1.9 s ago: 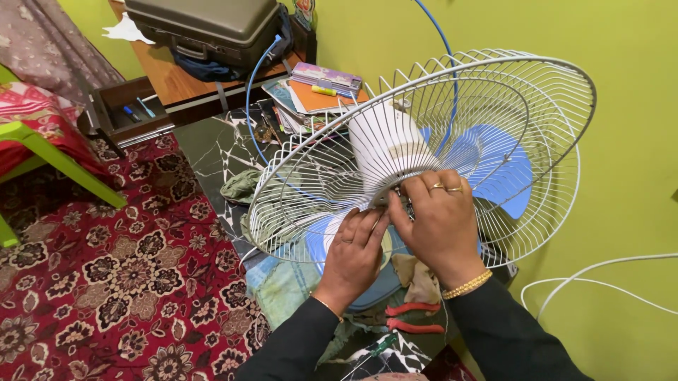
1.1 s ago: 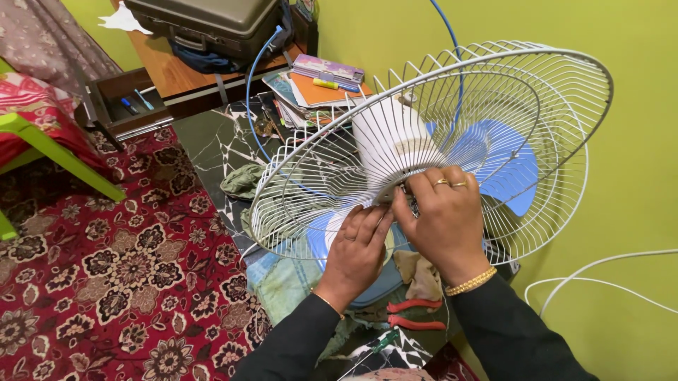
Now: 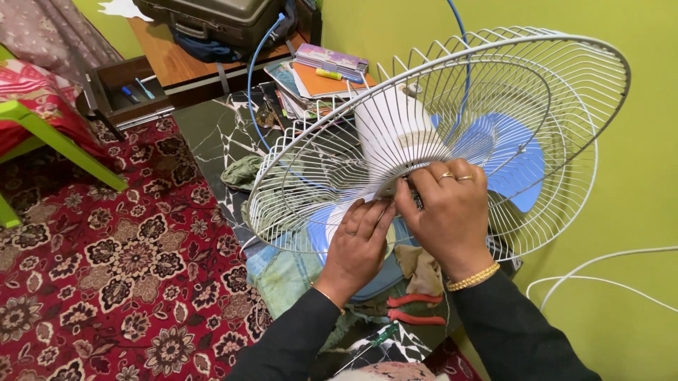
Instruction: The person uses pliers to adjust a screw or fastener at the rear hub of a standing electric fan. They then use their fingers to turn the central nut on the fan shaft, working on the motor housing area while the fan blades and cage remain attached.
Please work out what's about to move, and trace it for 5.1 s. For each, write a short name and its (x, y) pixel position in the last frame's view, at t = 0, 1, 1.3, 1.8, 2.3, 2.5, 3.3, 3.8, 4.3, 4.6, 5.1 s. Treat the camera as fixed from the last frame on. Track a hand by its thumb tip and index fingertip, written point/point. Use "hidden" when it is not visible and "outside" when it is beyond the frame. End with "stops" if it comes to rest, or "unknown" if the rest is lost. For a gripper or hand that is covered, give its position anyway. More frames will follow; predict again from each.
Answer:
right hand: (399, 183)/(413, 180) (400, 183)/(411, 180) (399, 187)/(417, 192) (401, 184)/(413, 181) (400, 185)/(418, 186) (400, 187)/(414, 179) (399, 183)/(415, 182) (403, 187)/(412, 177) (402, 183)/(415, 182) (408, 222)/(423, 210) (411, 325)/(408, 309)

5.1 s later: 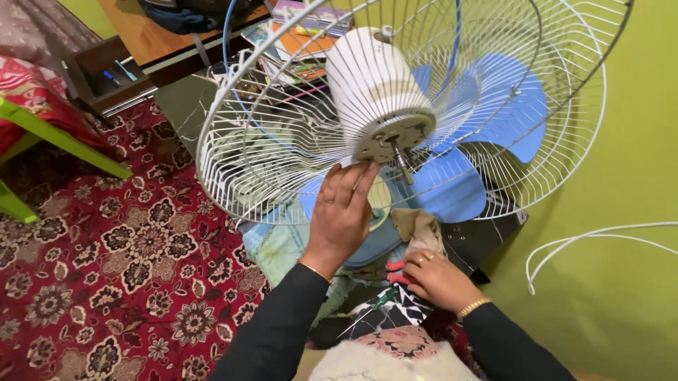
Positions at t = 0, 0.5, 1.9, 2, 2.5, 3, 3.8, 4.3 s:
red-handled pliers: (396, 272) (393, 273) (433, 218) (429, 212) (428, 206) (424, 209) (421, 211) (434, 211)
left hand: (362, 195)/(374, 164) (363, 198)/(376, 166) (378, 198)/(373, 165) (376, 199)/(372, 166) (374, 200)/(375, 167) (371, 200)/(371, 161) (371, 201)/(374, 166) (366, 200)/(375, 164)
right hand: (410, 287)/(407, 271) (403, 283)/(400, 263) (456, 243)/(406, 210) (455, 238)/(406, 202) (455, 234)/(409, 197) (443, 235)/(415, 211) (442, 227)/(406, 205) (468, 226)/(412, 191)

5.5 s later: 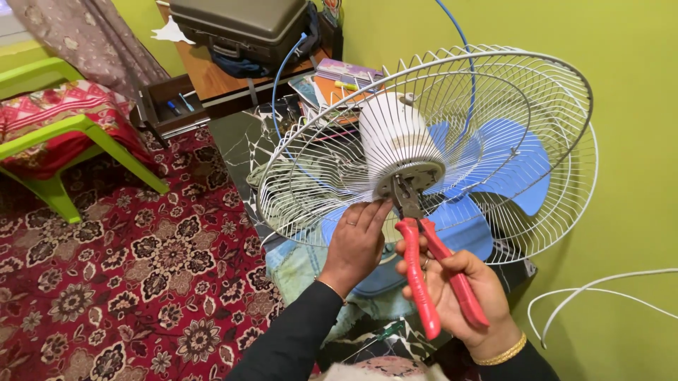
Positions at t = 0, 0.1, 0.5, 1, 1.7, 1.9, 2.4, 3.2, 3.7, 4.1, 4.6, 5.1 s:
red-handled pliers: (421, 241) (414, 244) (412, 243) (416, 244) (409, 246) (409, 242) (415, 242) (420, 242) (406, 247) (412, 244) (427, 241) (402, 253)
right hand: (449, 260)/(412, 238) (432, 268)/(401, 246) (419, 268)/(397, 240) (436, 263)/(406, 246) (426, 270)/(399, 246) (423, 261)/(398, 243) (427, 258)/(404, 248) (448, 256)/(401, 231) (421, 264)/(396, 248) (424, 258)/(399, 245) (453, 247)/(412, 226) (416, 271)/(392, 257)

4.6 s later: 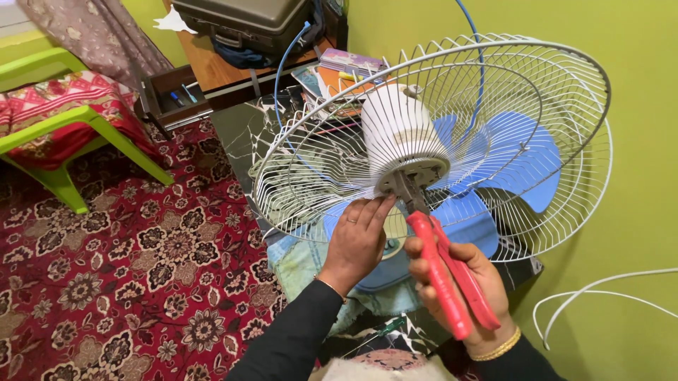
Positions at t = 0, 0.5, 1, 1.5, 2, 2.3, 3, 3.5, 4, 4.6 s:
red-handled pliers: (430, 239) (404, 250) (410, 242) (412, 242) (421, 239) (405, 251) (416, 243) (409, 254) (406, 243) (412, 242)
right hand: (457, 245)/(415, 224) (418, 270)/(394, 254) (424, 256)/(397, 240) (427, 257)/(399, 243) (445, 243)/(405, 229) (421, 265)/(394, 253) (430, 247)/(397, 236) (424, 270)/(395, 247) (420, 252)/(395, 241) (425, 252)/(398, 240)

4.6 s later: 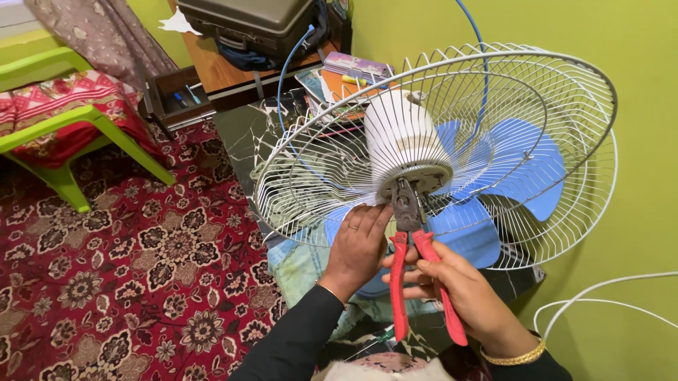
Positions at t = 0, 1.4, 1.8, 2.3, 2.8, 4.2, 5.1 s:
red-handled pliers: (413, 249) (415, 253) (415, 251) (417, 248) (428, 250) (414, 250) (403, 259)
right hand: (427, 259)/(399, 246) (422, 300)/(398, 267) (432, 293)/(401, 257) (432, 286)/(401, 250) (458, 277)/(412, 235) (431, 286)/(401, 248) (419, 288)/(393, 248)

